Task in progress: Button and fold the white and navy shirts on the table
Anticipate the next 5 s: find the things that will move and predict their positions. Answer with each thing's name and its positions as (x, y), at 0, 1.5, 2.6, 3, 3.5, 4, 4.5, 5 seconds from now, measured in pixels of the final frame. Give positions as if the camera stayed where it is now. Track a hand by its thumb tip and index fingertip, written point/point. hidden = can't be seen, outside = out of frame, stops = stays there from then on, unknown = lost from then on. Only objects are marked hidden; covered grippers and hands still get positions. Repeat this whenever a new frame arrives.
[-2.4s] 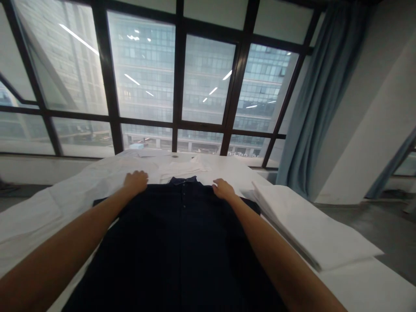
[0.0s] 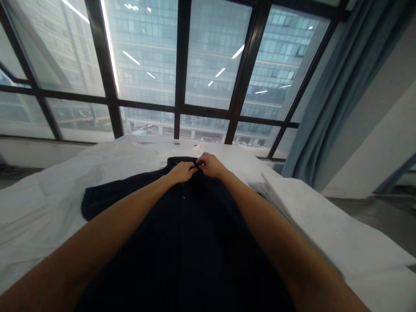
navy short-sleeved shirt: (181, 243) (179, 242) (181, 255) (179, 255) (179, 238) (176, 262) (176, 275) (175, 310)
left hand: (197, 169)/(196, 170) (184, 185)/(184, 183) (125, 183)/(124, 181) (108, 183)/(103, 185) unknown
right hand: (202, 166)/(197, 164) (202, 167)/(201, 167) (240, 195)/(244, 193) (242, 196)/(248, 195) (237, 188)/(244, 184) (249, 208)/(256, 207) (251, 209)/(250, 210) (246, 309)/(230, 234)

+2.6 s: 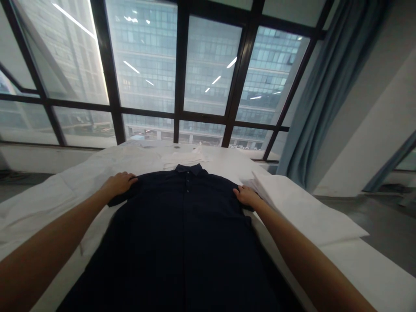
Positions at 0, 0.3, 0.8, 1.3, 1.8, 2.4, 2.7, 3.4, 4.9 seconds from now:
navy short-sleeved shirt: (184, 238) (183, 237) (182, 227) (181, 241) (182, 247) (183, 265) (181, 265) (182, 244) (184, 233)
left hand: (136, 179)/(135, 178) (123, 180)/(118, 182) unknown
right hand: (233, 189)/(237, 188) (235, 189)/(240, 189) (230, 183)/(236, 180) (240, 198)/(246, 198) (240, 197)/(240, 198) (234, 262)/(223, 216) (222, 240)/(217, 215) (185, 208)/(180, 207) (247, 195)/(253, 196)

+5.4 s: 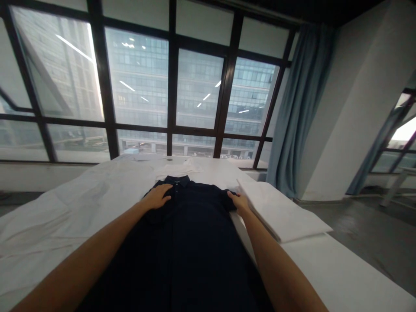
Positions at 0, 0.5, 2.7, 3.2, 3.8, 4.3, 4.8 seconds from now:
navy short-sleeved shirt: (176, 243) (174, 238) (179, 219) (178, 223) (176, 225) (181, 226) (192, 225)
left hand: (170, 197)/(172, 188) (167, 203)/(166, 193) unknown

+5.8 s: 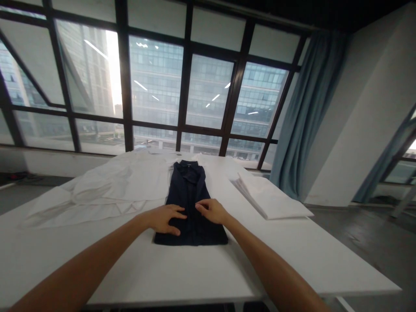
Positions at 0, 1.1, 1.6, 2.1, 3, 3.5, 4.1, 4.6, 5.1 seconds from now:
navy short-sleeved shirt: (190, 199) (192, 229) (192, 228) (191, 216) (191, 210) (191, 207) stops
left hand: (181, 234)/(187, 217) (183, 210)/(186, 203) (181, 195)/(182, 190) (180, 186)/(179, 181) (201, 193)/(201, 196) (202, 196)/(199, 198) (202, 195)/(201, 200) (178, 177)/(182, 177) (176, 177)/(180, 175)
right hand: (195, 208)/(195, 207) (211, 209)/(210, 211) (215, 202)/(210, 198) (185, 213)/(181, 206) (211, 182)/(207, 182) (209, 177)/(207, 179) (208, 176)/(208, 177) (208, 177)/(205, 177) (204, 178)/(206, 179)

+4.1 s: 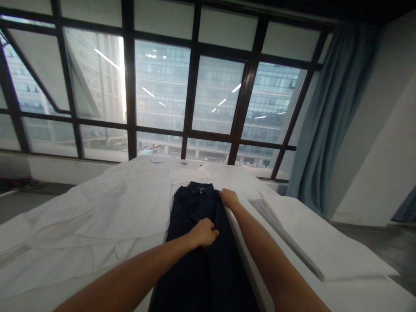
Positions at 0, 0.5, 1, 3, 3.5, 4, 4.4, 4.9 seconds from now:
navy short-sleeved shirt: (200, 244) (200, 242) (200, 240) (203, 273) (213, 252) (198, 241) (199, 238) (202, 244)
left hand: (217, 232)/(214, 239) (183, 200)/(188, 199) (180, 197)/(185, 194) (156, 286)/(178, 286) (182, 239)/(179, 241) (182, 203)/(175, 208) (182, 194)/(182, 195) (202, 275)/(201, 247)
right hand: (221, 195)/(220, 196) (221, 197)/(216, 196) (215, 197)/(217, 198) (241, 278)/(225, 273) (244, 229)/(235, 229) unknown

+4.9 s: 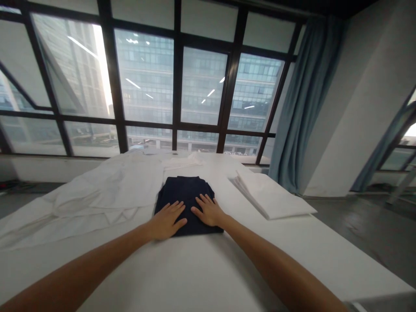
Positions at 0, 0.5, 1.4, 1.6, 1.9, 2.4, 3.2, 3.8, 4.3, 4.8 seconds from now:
navy short-sleeved shirt: (187, 204) (194, 217) (190, 214) (191, 218) (195, 221) (218, 205) (256, 197) (282, 191) (278, 193) (278, 194)
left hand: (187, 219)/(187, 207) (174, 226)/(184, 213) (173, 207)/(174, 199) (175, 212)/(173, 207) (179, 214)/(174, 222) (183, 220)/(187, 221) (186, 208)/(189, 208) (186, 207)/(189, 208) (187, 207)/(189, 209) (159, 192)/(159, 194)
right hand: (191, 207)/(195, 197) (188, 223)/(200, 215) (198, 196)/(201, 188) (212, 192)/(221, 195) (211, 209)/(224, 220) (228, 181)/(231, 178) unknown

